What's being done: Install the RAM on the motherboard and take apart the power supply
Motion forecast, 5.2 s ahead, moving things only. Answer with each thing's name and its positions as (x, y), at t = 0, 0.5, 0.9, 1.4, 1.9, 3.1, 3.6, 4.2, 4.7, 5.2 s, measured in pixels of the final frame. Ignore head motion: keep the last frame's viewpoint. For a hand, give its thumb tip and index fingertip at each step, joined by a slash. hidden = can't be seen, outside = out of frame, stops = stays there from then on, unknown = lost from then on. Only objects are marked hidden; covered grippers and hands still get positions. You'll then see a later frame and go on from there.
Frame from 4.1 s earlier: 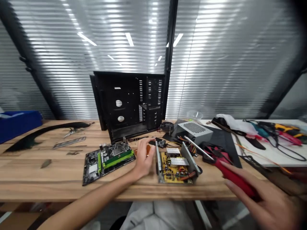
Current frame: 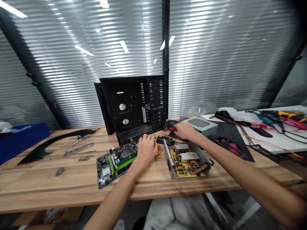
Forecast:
red-handled screwdriver: (174, 129) (180, 134) (183, 142) (242, 151) (261, 166) (226, 162) (226, 160) (215, 150) (213, 150) (212, 150)
left hand: (156, 141)/(156, 140) (158, 141)/(156, 139) (157, 142)/(157, 142) (162, 152)/(156, 155) (162, 155)/(154, 157) (163, 154)/(155, 158) (163, 154)/(155, 157) (163, 154)/(156, 157) stops
right hand: (176, 130)/(177, 129) (183, 137)/(180, 134) (186, 146)/(181, 140) (237, 152)/(246, 146) (252, 152)/(254, 155) (217, 154)/(220, 154) (216, 152)/(222, 156) (208, 137)/(225, 140) (213, 146)/(218, 145) (213, 150)/(215, 148)

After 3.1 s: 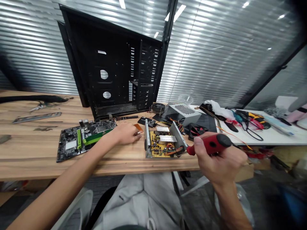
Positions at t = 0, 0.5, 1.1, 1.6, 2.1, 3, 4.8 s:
red-handled screwdriver: (201, 147) (202, 145) (194, 134) (193, 134) (192, 134) (194, 140) (195, 133)
right hand: (195, 139)/(198, 139) (195, 137)/(199, 141) (193, 120)/(207, 126) (195, 129)/(199, 130) (193, 134)/(195, 133) (189, 131)/(201, 133) (184, 134)/(190, 129)

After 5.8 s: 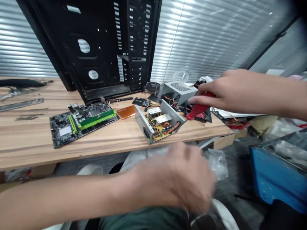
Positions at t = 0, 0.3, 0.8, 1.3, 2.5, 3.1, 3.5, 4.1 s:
red-handled screwdriver: (197, 109) (195, 106) (189, 108) (189, 110) (189, 108) (189, 112) (188, 110) hidden
left hand: (186, 171)/(182, 165) (157, 131)/(134, 121) (146, 129)/(140, 125) (144, 125)/(139, 121) (130, 117)/(126, 120) (130, 117)/(127, 119) (129, 116)/(126, 119) (131, 117)/(128, 122)
right hand: (190, 101)/(204, 102) (193, 106)/(190, 105) (186, 107)/(188, 107) (182, 98)/(198, 97) (186, 105)/(191, 103) (187, 114)/(185, 112) (185, 103)/(189, 103) unknown

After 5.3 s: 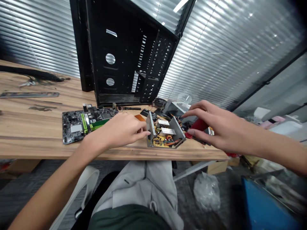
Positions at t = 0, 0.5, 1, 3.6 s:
red-handled screwdriver: (195, 129) (198, 131) (197, 129) (237, 152)
left hand: (148, 132)/(141, 134) (149, 134)/(140, 137) (148, 136)/(142, 137) (141, 134)/(136, 135)
right hand: (191, 131)/(183, 118) (196, 124)/(196, 122) (197, 128)/(189, 122) (237, 160)/(237, 146)

